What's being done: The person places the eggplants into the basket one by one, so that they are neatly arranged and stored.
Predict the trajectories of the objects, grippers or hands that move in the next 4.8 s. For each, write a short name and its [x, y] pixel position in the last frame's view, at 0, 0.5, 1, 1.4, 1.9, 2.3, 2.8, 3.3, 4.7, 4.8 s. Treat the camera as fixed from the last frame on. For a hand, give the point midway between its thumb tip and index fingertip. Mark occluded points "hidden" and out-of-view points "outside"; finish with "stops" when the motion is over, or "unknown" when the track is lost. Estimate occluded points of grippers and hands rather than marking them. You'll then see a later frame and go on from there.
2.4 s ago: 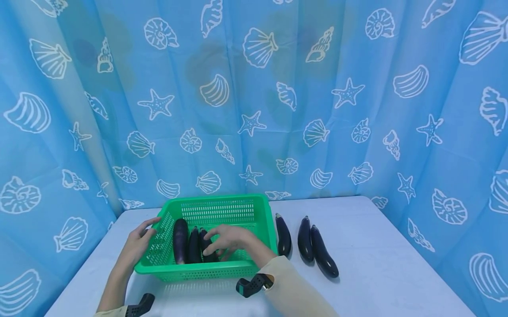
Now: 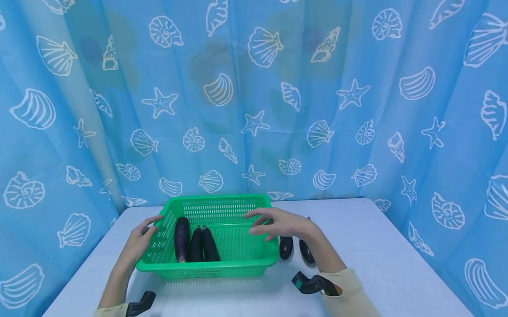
right hand: [251, 221] [266, 220] [279, 223] [283, 227] [289, 225] [298, 223] [305, 225] [312, 226] [321, 235] [321, 235]

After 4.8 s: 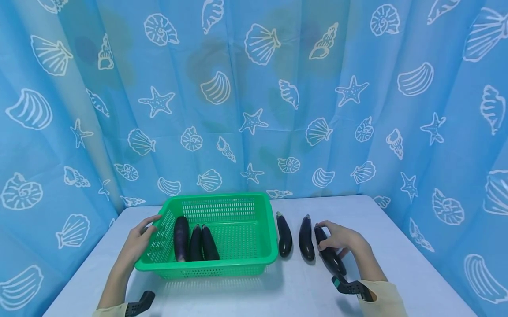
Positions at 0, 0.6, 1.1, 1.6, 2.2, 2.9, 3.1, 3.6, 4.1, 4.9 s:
long dark purple eggplant: [328, 252] [328, 254] [328, 254] [327, 254] [328, 251] [328, 248] [328, 248] [328, 247] [327, 244] [324, 238]
right hand: [320, 233] [320, 235] [320, 235] [320, 235] [321, 233] [322, 229] [322, 230] [322, 229] [321, 226] [318, 219]

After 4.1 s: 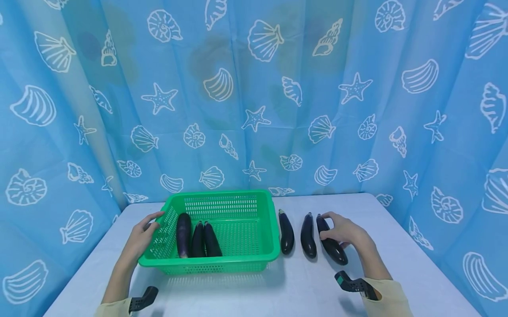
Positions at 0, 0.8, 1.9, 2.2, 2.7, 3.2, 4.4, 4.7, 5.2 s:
long dark purple eggplant: [329, 241] [326, 234] [316, 228] [313, 227] [310, 228] [305, 228] [293, 226] [289, 226] [281, 228]
right hand: [323, 224] [320, 217] [310, 211] [307, 211] [304, 210] [298, 210] [287, 208] [283, 208] [275, 210]

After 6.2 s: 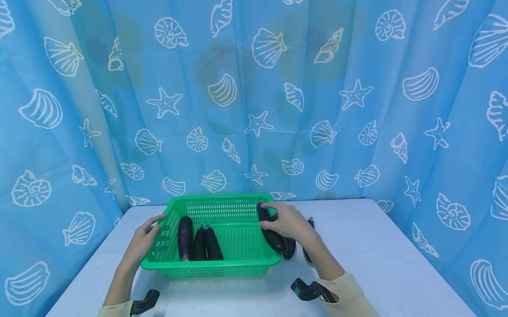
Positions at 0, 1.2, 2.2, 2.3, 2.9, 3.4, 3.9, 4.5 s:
long dark purple eggplant: [270, 229] [257, 231] [248, 236] [247, 237] [238, 242] [234, 244] [231, 245] [231, 246]
right hand: [264, 212] [253, 215] [243, 220] [242, 221] [234, 227] [230, 229] [228, 234] [229, 236]

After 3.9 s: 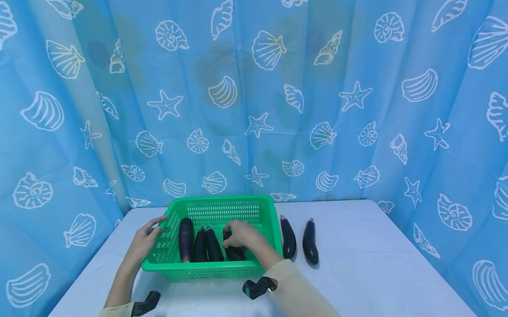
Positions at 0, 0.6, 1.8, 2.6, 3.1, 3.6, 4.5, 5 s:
right hand: [229, 235] [229, 237] [231, 239] [233, 243] [234, 243] [236, 243] [245, 236] [254, 228]

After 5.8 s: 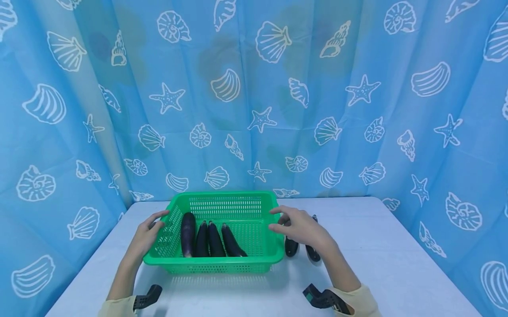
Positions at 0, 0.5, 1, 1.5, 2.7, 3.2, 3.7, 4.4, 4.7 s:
right hand: [273, 217] [282, 217] [288, 217] [296, 216] [310, 222] [308, 228] stops

